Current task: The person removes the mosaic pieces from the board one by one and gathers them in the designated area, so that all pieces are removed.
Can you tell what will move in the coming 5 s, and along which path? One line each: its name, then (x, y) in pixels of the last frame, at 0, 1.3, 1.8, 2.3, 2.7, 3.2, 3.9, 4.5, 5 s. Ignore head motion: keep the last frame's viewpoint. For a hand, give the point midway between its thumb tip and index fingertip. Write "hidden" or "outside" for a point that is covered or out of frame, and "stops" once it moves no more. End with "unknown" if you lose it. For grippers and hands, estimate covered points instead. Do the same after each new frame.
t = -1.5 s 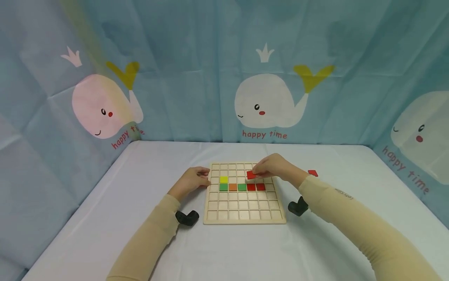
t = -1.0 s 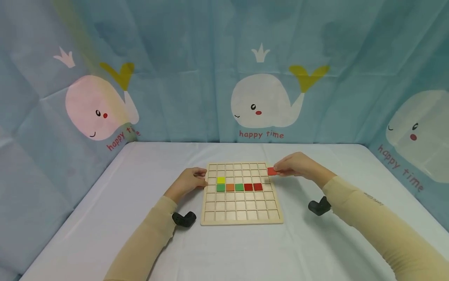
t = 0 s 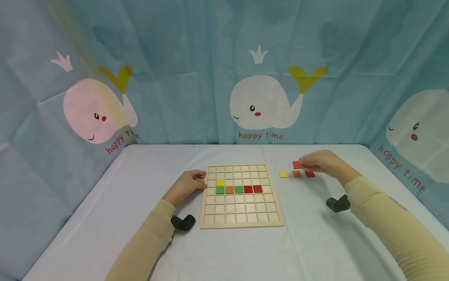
red square tile: (297, 165) (322, 172) stops
right hand: (296, 160) (324, 168) (325, 170) (318, 161) (274, 164) (244, 174) (225, 179) (219, 182) (217, 182)

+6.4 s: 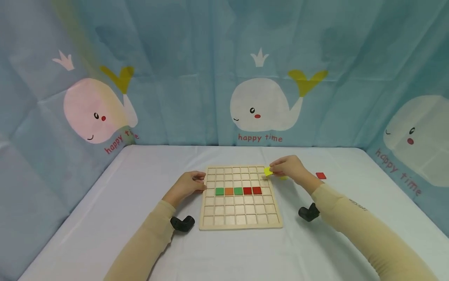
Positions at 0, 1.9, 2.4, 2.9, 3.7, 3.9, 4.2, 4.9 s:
yellow square tile: (268, 172) (333, 173) stops
right hand: (266, 168) (339, 171) (341, 172) (328, 161) (274, 174) (269, 177) (262, 182) (255, 190)

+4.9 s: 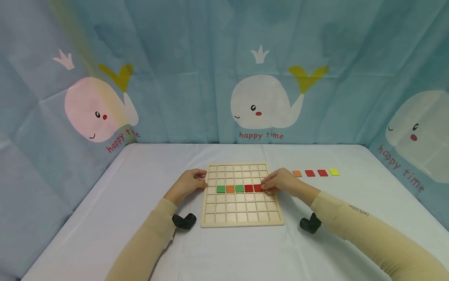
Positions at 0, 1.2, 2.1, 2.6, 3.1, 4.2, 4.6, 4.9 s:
red square tile: (258, 188) (263, 187) (281, 185) (286, 185) stops
right hand: (256, 187) (260, 184) (279, 183) (284, 183) (285, 182) (287, 182) (274, 176) (262, 180)

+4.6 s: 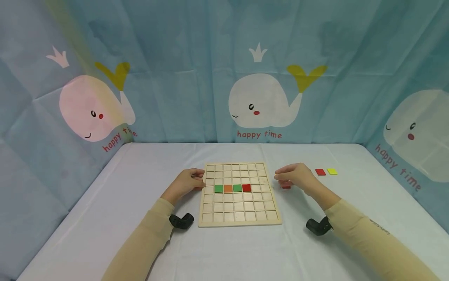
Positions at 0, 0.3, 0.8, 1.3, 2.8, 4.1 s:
red square tile: (246, 187) (246, 187) (246, 187) (247, 188) (247, 187) (281, 180)
right hand: (272, 175) (260, 179) (248, 186) (246, 188) (244, 185) (278, 179)

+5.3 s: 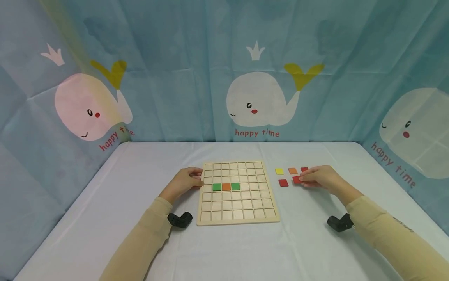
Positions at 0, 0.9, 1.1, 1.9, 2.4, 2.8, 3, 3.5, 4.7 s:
right hand: (297, 179) (298, 181) (298, 181) (256, 174) (239, 182) (235, 185) (234, 186) (233, 186) (241, 181)

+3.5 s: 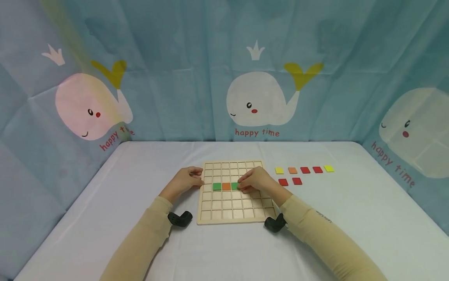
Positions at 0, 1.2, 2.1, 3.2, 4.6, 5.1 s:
green square tile: (236, 186) (242, 183) (265, 177) (303, 177) (311, 180) (311, 181)
right hand: (233, 186) (241, 181) (263, 173) (302, 174) (314, 177) (285, 172)

